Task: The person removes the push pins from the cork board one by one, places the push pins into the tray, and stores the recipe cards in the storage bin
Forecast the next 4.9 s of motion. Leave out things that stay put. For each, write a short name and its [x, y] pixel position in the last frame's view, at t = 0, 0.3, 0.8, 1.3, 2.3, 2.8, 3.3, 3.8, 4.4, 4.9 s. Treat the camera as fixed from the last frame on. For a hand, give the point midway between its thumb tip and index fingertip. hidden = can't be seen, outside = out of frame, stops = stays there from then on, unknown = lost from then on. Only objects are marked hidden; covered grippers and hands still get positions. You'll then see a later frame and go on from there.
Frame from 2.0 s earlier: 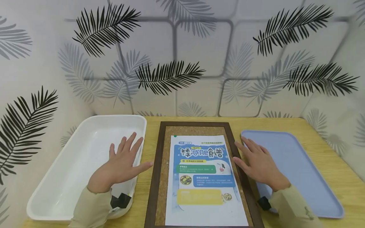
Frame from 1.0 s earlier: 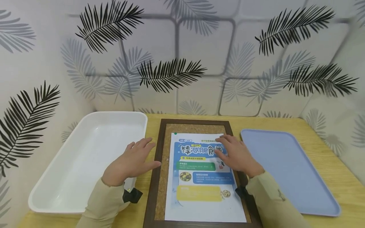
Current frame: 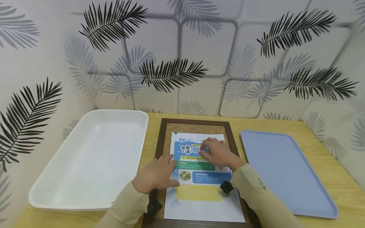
right hand: [199, 149] [196, 147] [190, 143] [186, 140] [181, 135] stops

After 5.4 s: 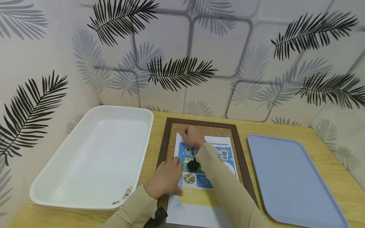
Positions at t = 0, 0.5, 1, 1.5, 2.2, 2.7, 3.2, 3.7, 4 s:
green push pin: hidden hidden [180, 134] [181, 133] [183, 134] [196, 137] [220, 140] [248, 147] [262, 149]
right hand: [184, 134] [184, 134] [185, 134] [184, 132] [185, 133] [197, 137] [219, 140] [246, 147] [257, 149]

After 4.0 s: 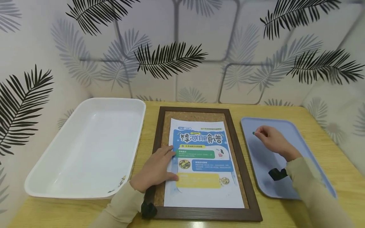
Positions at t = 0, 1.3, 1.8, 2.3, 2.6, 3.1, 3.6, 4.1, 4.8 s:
green push pin: [254, 133] [255, 141] hidden hidden hidden hidden hidden hidden [254, 142]
right hand: [249, 133] [251, 139] [244, 134] [235, 135] [234, 135] [231, 138] [230, 143] [227, 145] [226, 145]

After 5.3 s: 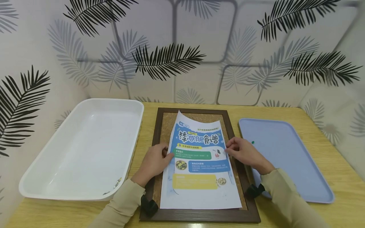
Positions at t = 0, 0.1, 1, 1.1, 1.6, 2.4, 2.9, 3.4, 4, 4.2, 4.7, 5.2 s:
printed recipe card: [198, 160] [198, 160] [199, 158] [199, 157] [194, 153] [158, 144] [135, 139] [119, 136] [100, 136] [96, 138] [94, 140] [97, 152]
left hand: [174, 150] [173, 149] [176, 144] [176, 143] [166, 144] [133, 135] [112, 131] [96, 130] [80, 129] [76, 129] [72, 130] [70, 128]
right hand: [223, 146] [223, 146] [222, 148] [223, 146] [220, 142] [189, 134] [166, 131] [152, 130] [134, 130] [130, 131] [128, 134] [131, 135]

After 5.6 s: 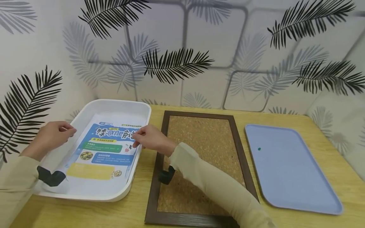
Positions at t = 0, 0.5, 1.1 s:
left hand: [83, 129] [96, 130] [112, 127]
right hand: [138, 136] [151, 133] [183, 133]

